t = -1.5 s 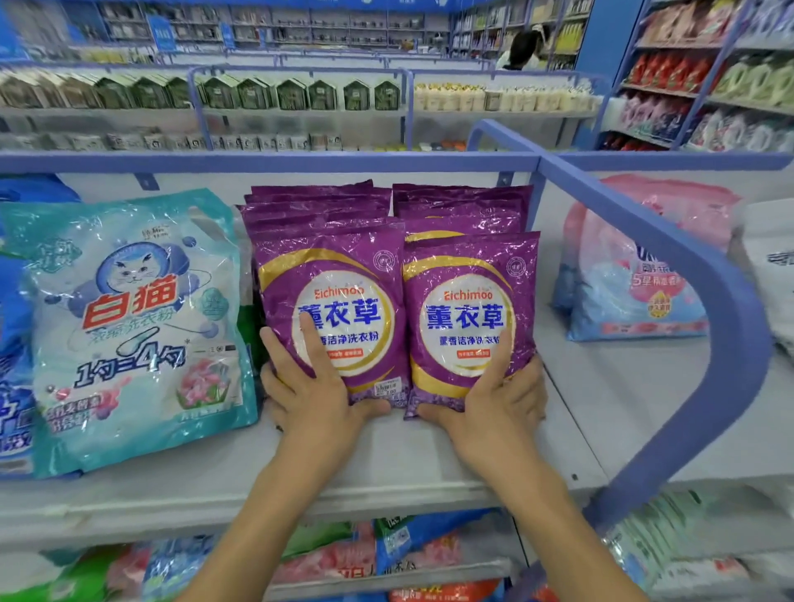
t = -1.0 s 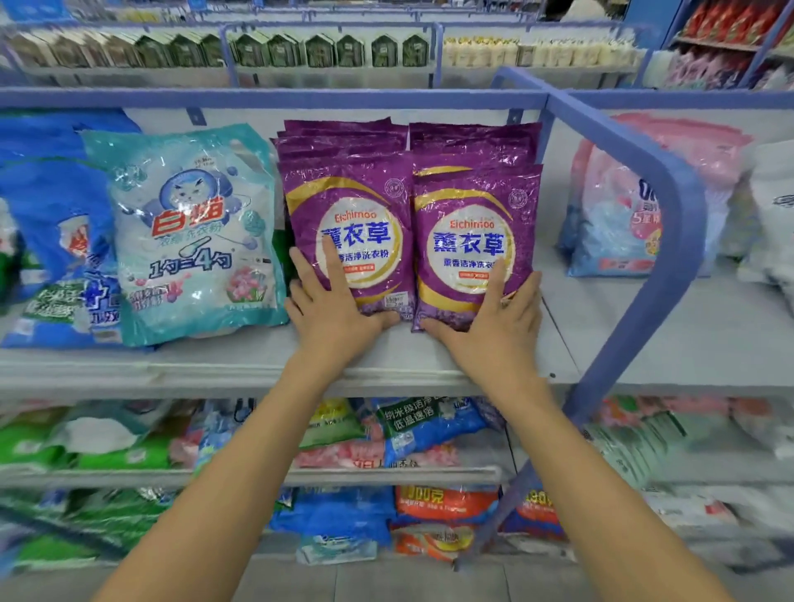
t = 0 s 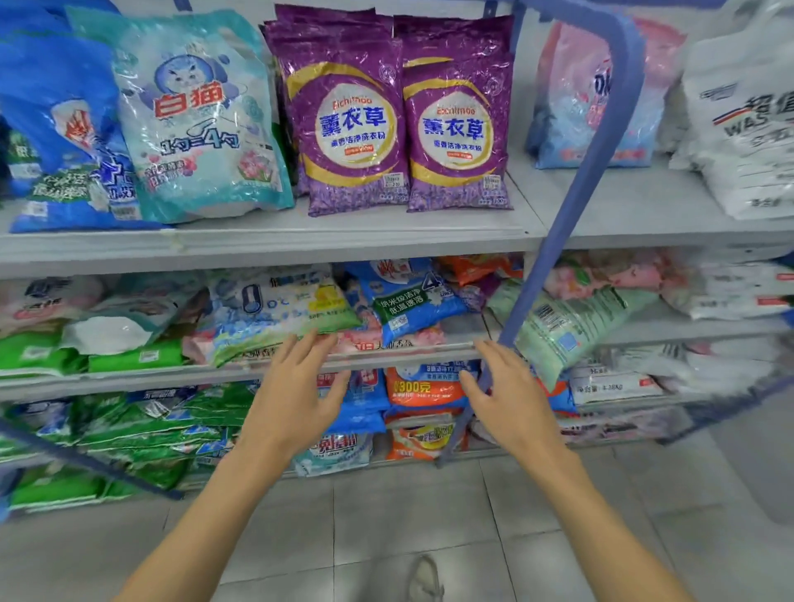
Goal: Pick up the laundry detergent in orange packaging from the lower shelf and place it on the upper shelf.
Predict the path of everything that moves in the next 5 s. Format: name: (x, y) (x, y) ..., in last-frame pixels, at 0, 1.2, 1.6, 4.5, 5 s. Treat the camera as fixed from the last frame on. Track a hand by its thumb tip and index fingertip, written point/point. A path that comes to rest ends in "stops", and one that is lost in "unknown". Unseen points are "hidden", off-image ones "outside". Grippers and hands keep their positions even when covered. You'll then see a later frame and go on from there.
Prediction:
purple Eichimoo detergent bag: hidden (364, 241) (364, 241) hidden (302, 333)
purple Eichimoo detergent bag: (471, 295) (479, 289) (471, 291) hidden (416, 322)
left hand: (346, 372)/(334, 331) (427, 331)/(431, 309) (415, 317)/(423, 303) unknown
right hand: (464, 371)/(478, 341) (466, 295)/(475, 297) (475, 301)/(489, 274) unknown

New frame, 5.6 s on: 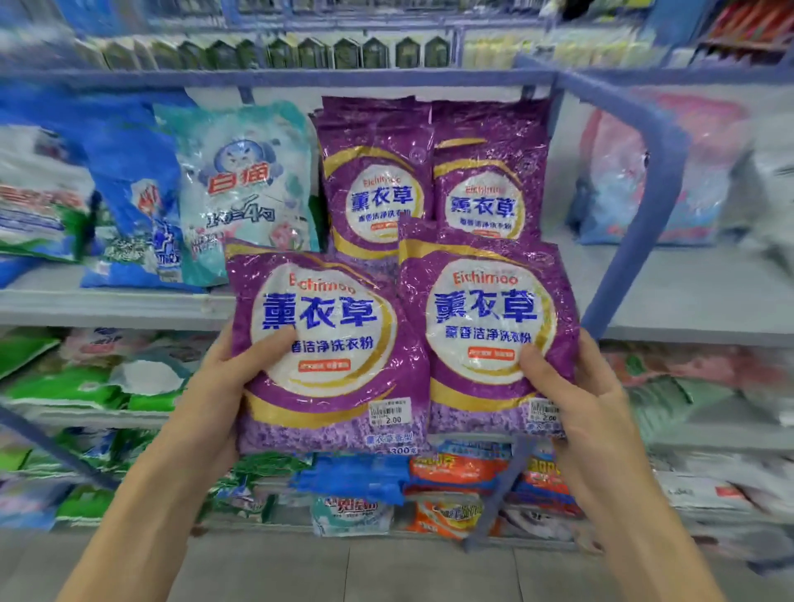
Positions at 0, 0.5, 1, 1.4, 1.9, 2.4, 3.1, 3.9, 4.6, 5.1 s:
purple Eichimoo detergent bag: (325, 348) (376, 210) (379, 229) (366, 228) (365, 218) (371, 222) (369, 214) (365, 206) (361, 215) (361, 215)
purple Eichimoo detergent bag: (486, 329) (499, 206) (492, 226) (491, 226) (482, 211) (482, 211) (482, 211) (482, 211) (491, 225) (487, 211)
left hand: (293, 346)/(301, 309) (357, 215)/(342, 161) (371, 177)/(360, 162) (344, 175)/(327, 147) (344, 141)/(341, 145) (346, 159)/(305, 152) (372, 291)/(341, 204) (367, 281)/(330, 191) (491, 298)/(453, 243) (475, 286)/(447, 232)
right hand: (523, 355)/(530, 318) (522, 224)/(530, 207) (505, 230)/(520, 221) (517, 206)/(531, 198) (399, 166)/(407, 178) (412, 167)/(426, 162) (377, 289)/(426, 230) (370, 282)/(414, 217) (488, 320)/(527, 256) (483, 299)/(523, 238)

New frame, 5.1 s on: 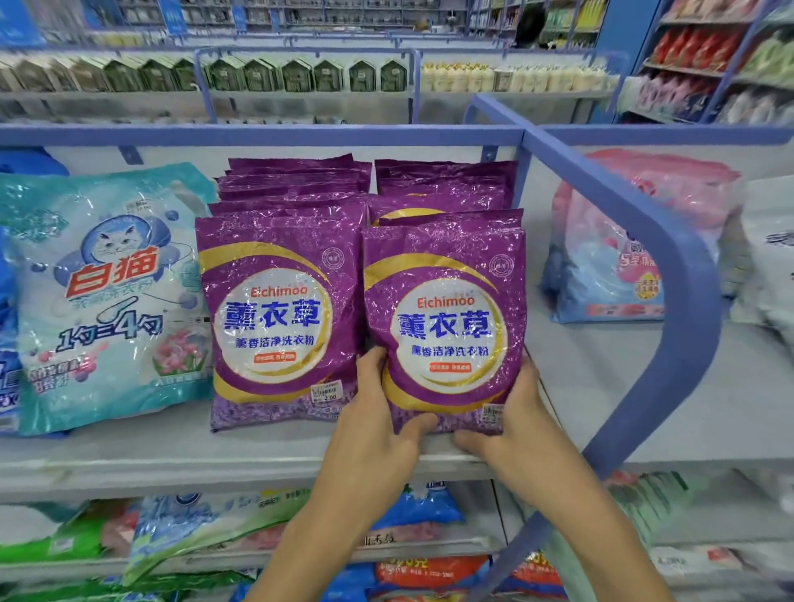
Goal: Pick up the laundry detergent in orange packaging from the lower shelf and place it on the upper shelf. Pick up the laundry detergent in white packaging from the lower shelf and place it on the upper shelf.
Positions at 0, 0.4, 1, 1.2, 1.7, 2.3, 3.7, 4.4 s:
purple Eichimoo detergent bag: (445, 328) (446, 311) (450, 322) (456, 328) (456, 340) hidden hidden hidden
left hand: (435, 417)/(395, 344) (421, 410)/(404, 343) (440, 411)/(404, 341) (432, 429)/(397, 357) outside/(264, 520) outside unknown
right hand: (447, 427)/(494, 349) (461, 406)/(483, 343) (471, 403)/(488, 358) (481, 416)/(503, 359) (431, 561)/(461, 481) outside outside outside

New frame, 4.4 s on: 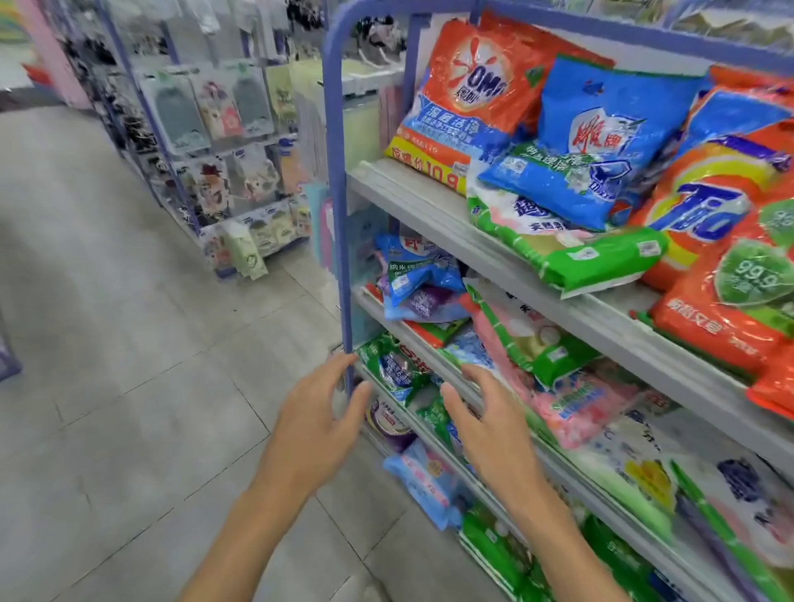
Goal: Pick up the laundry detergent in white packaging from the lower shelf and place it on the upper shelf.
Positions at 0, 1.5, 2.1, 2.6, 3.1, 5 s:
purple Eichimoo detergent bag: (429, 302) (419, 304) hidden hidden (409, 337) outside
pink and light blue OMO detergent bag: hidden (386, 256) (386, 256) (395, 266) (404, 276) outside
crumpled blue Diao detergent bag: (416, 263) (430, 262) (438, 259) (444, 257) (444, 257) hidden
left hand: (368, 383)/(362, 355) (397, 269)/(399, 254) unknown
right hand: (446, 385)/(457, 362) (430, 317)/(431, 330) unknown

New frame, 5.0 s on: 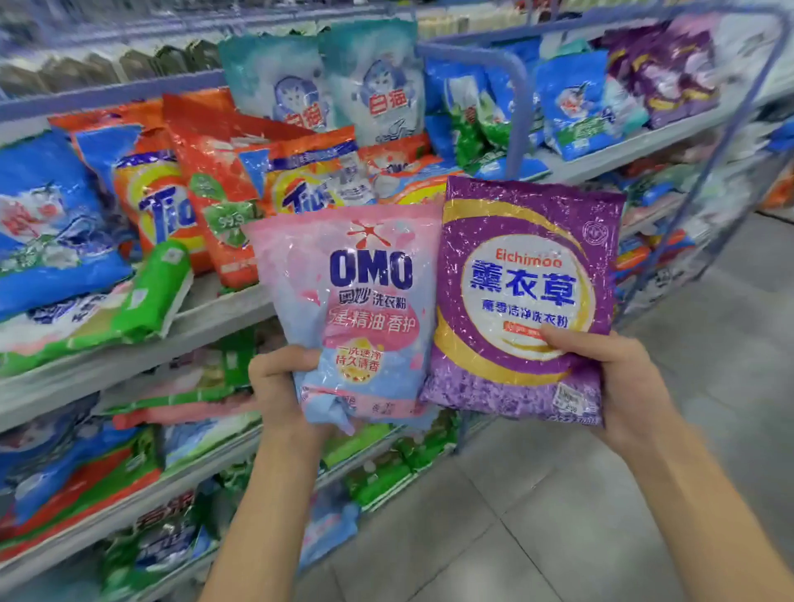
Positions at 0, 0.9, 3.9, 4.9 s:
purple Eichimoo detergent bag: (524, 298) outside hidden (725, 66)
pink and light blue OMO detergent bag: (354, 313) (772, 96) (764, 43) outside
left hand: (336, 338)/(363, 299) (707, 145)/(710, 129) (726, 69)/(733, 61) outside
right hand: (541, 340)/(518, 305) outside (736, 55)/(702, 71) outside

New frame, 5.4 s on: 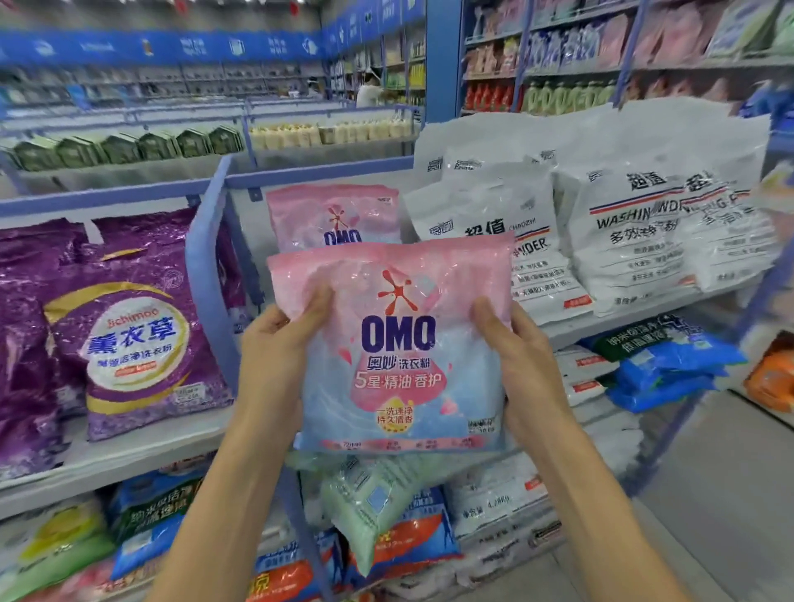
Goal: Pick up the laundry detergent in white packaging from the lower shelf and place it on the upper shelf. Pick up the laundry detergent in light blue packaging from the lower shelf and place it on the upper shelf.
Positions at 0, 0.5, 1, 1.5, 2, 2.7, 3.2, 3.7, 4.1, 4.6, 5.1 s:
pink and light blue OMO detergent bag: (397, 348) (362, 278) (345, 282) (343, 280) (342, 268) (339, 254) (339, 254) (339, 254) (339, 254) (339, 254) hidden
left hand: (332, 292)/(337, 296) (307, 209)/(312, 211) (294, 210)/(297, 213) (353, 332)/(315, 280) (347, 317)/(314, 288) (396, 450)/(357, 412) outside/(313, 597) outside outside outside outside
right hand: (476, 306)/(468, 297) (417, 215)/(410, 225) (384, 211)/(383, 212) (379, 321)/(394, 261) (381, 311)/(395, 278) (462, 416)/(455, 386) (456, 564)/(443, 514) outside outside outside outside

